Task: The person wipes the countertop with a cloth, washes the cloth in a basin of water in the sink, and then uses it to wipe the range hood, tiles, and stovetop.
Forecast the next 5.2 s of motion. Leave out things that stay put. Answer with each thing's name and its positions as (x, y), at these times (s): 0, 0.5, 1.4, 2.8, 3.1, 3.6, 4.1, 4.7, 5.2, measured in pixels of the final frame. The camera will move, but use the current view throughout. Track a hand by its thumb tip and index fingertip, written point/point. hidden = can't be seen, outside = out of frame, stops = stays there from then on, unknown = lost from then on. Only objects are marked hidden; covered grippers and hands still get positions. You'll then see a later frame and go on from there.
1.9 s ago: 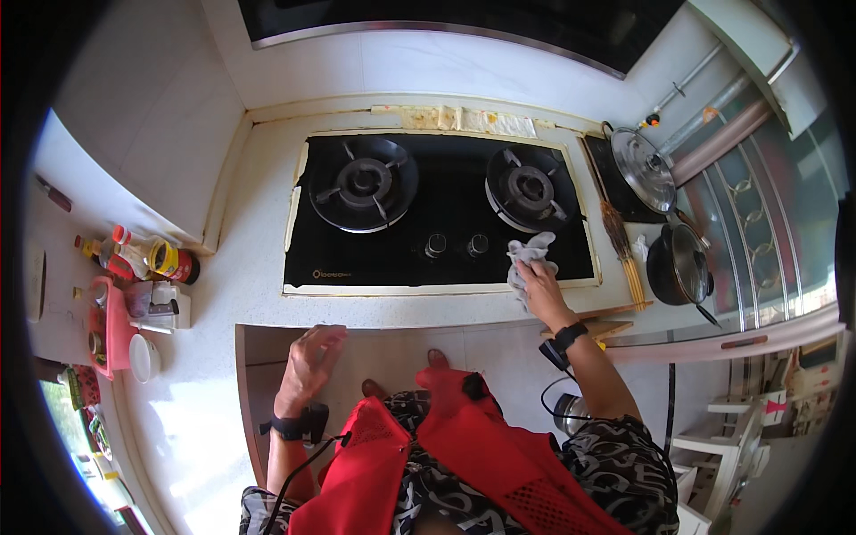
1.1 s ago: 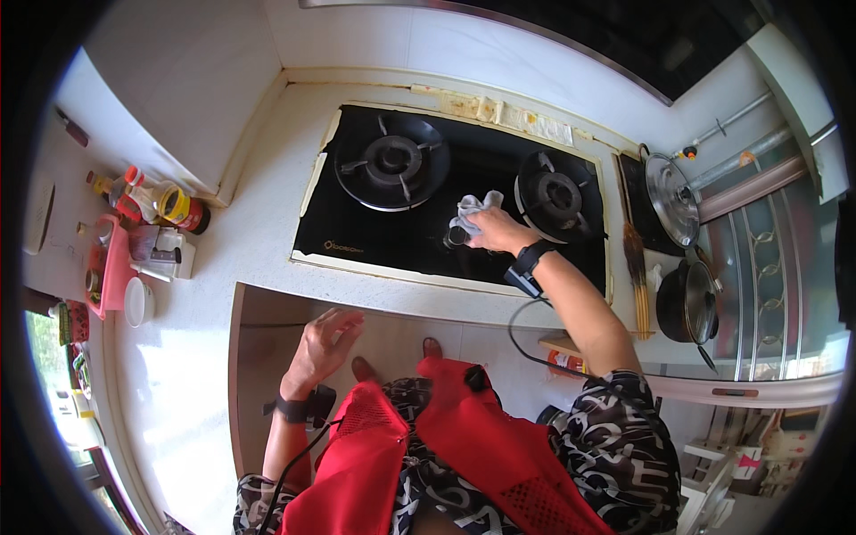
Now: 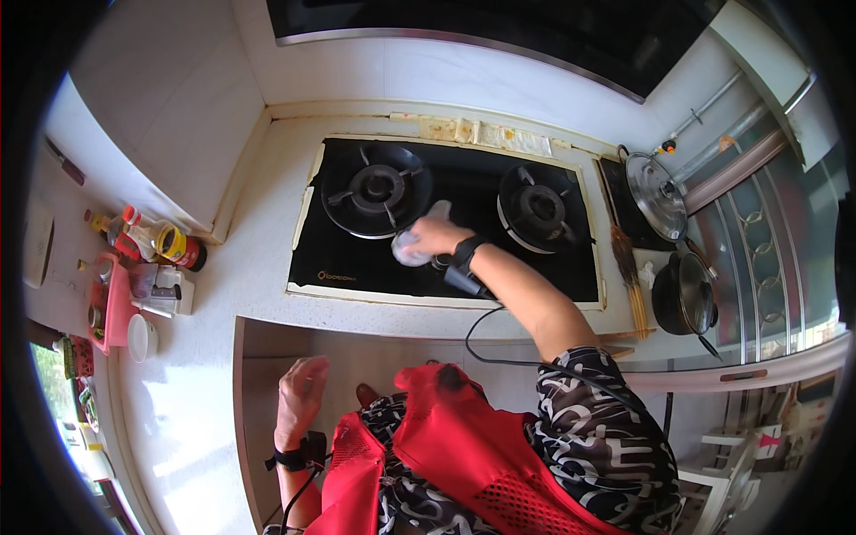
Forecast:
grey cleaning cloth: (419, 237) (407, 252) (323, 304) (236, 266) (213, 333) (224, 324) (239, 496) (205, 494) (203, 329)
left hand: (323, 372)/(324, 362) (321, 375)/(321, 364) (290, 436)/(287, 429) (227, 411)/(228, 404) (200, 374)/(200, 367) (246, 458)/(245, 451) outside outside outside
right hand: (404, 255)/(416, 242) (399, 260)/(400, 248) (319, 320)/(306, 303) (243, 281)/(227, 265) (232, 333)/(212, 329) (246, 354)/(227, 333) (269, 510)/(247, 508) (196, 481)/(188, 474) (203, 338)/(200, 308)

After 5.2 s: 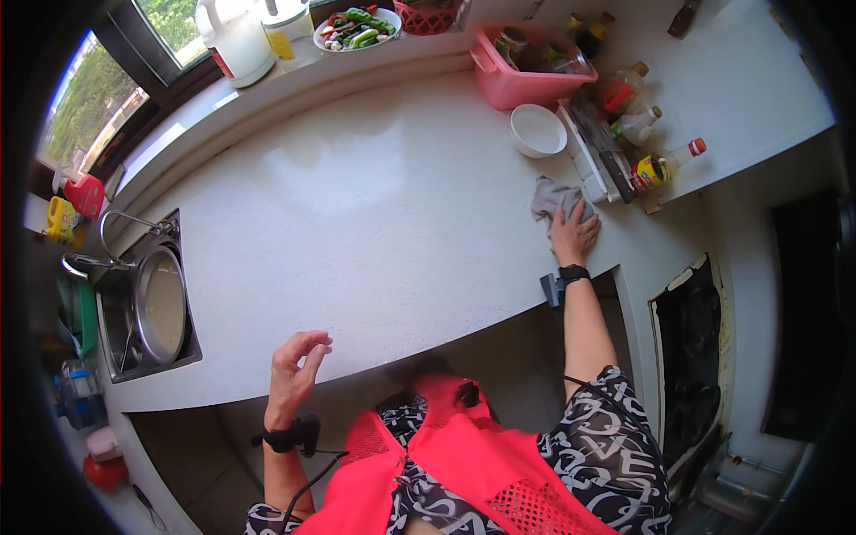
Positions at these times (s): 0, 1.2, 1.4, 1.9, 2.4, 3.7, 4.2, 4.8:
grey cleaning cloth: (559, 203) (350, 241) (371, 209) (306, 224) (362, 111) (246, 148) (136, 216) (219, 169)
left hand: (321, 348)/(325, 339) (323, 348)/(324, 340) (319, 343)/(321, 335) (321, 318)/(321, 309) (269, 351)/(271, 341) (207, 371)/(206, 362) (211, 387)/(209, 378) (207, 380)/(205, 373)
right hand: (553, 208)/(579, 195) (357, 256)/(347, 232) (384, 213)/(374, 202) (318, 234)/(306, 219) (346, 126)/(355, 109) (245, 149)/(241, 136) (141, 210)/(129, 205) (228, 153)/(228, 154)

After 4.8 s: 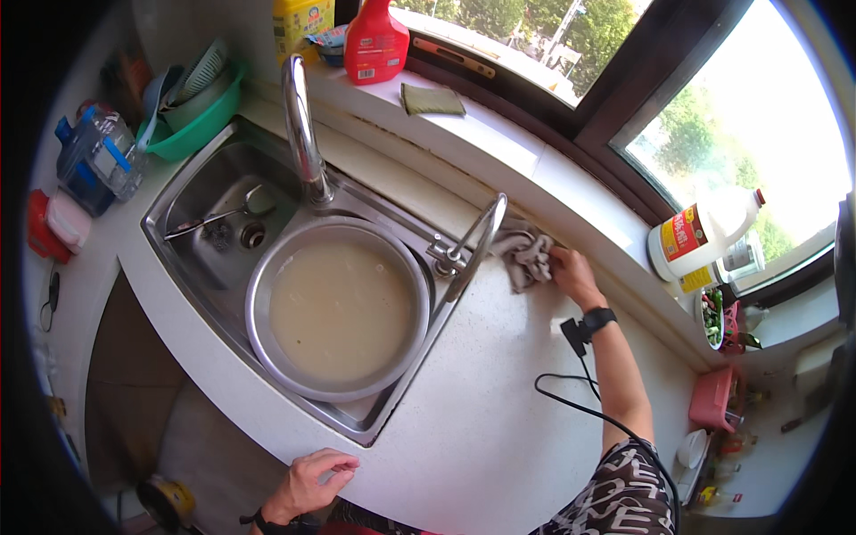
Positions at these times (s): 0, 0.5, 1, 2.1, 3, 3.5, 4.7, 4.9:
grey cleaning cloth: (523, 254) (496, 251) (474, 226) (596, 379) (372, 448) (171, 287) (377, 304) (363, 288)
left hand: (351, 473)/(354, 463) (360, 469)/(364, 458) (362, 482)/(367, 469) (355, 518)/(357, 501) (204, 442)/(212, 434) (180, 442)/(184, 432) (279, 309)/(288, 302) (297, 304)/(307, 293)
right hand: (550, 260)/(545, 256) (515, 262)/(514, 249) (495, 252)/(487, 233) (588, 378)/(598, 354) (366, 472)/(373, 444) (163, 311)/(165, 277) (403, 287)/(407, 286) (395, 300)/(411, 285)

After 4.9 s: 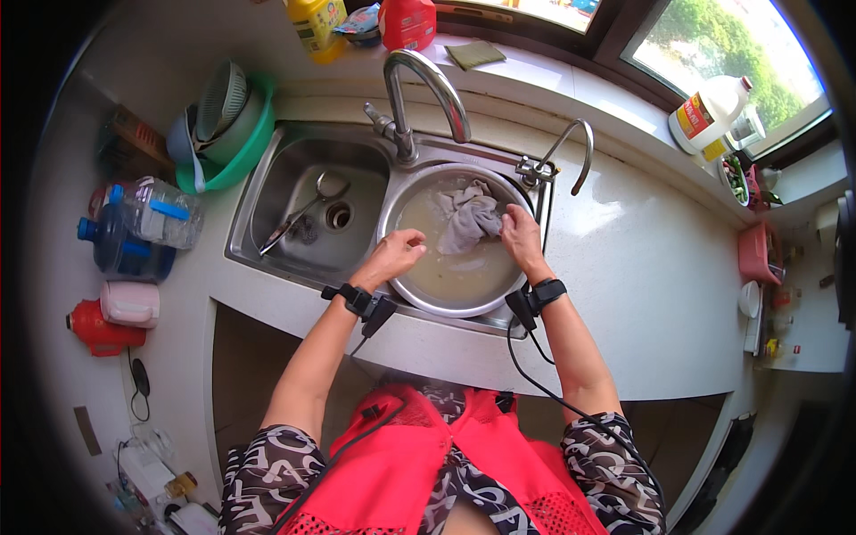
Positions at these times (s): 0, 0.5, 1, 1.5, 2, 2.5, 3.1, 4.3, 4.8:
grey cleaning cloth: (468, 218) (475, 216) (480, 213) (478, 223) (435, 219) (433, 217) (430, 225) (471, 226) (478, 219)
left hand: (423, 249)/(425, 238) (457, 248)/(459, 245) (452, 201)/(455, 196) (460, 209)/(473, 209) (444, 199)/(456, 206) (437, 205)/(454, 209) (439, 205)/(456, 210) (478, 229)/(482, 221) (499, 210)/(485, 223)
right hand: (499, 218)/(505, 203) (495, 246)/(490, 226) (487, 217)/(489, 213) (481, 216)/(491, 210) (448, 212)/(454, 203) (442, 214)/(455, 202) (447, 208)/(454, 200) (485, 218)/(463, 212) (491, 224)/(463, 240)

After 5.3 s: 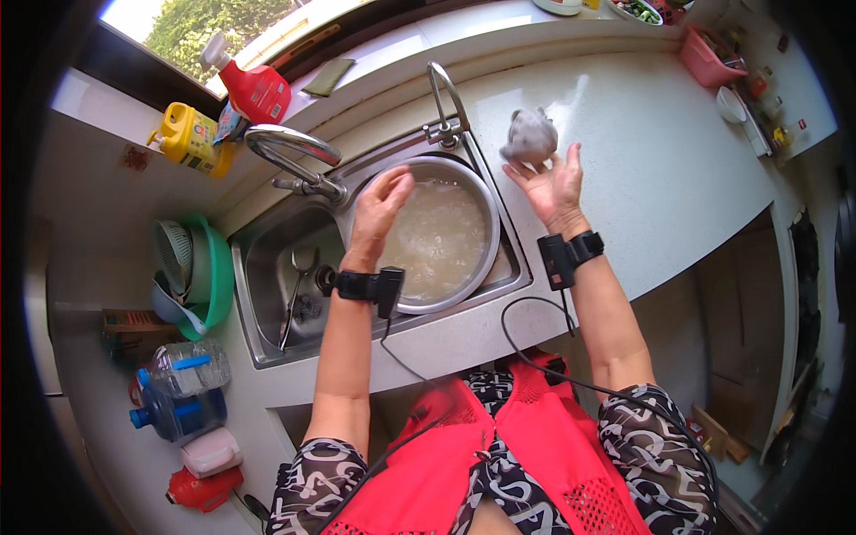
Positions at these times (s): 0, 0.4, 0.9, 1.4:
round metal basin: (423, 235) (423, 235) (422, 236) (541, 361)
left hand: (409, 184)/(405, 170) (348, 251)/(346, 248) (353, 226)/(346, 236) (466, 309)/(459, 306)
right hand: (569, 143)/(534, 139) (485, 261)/(496, 251) (498, 258)/(505, 247) (610, 408)/(622, 395)

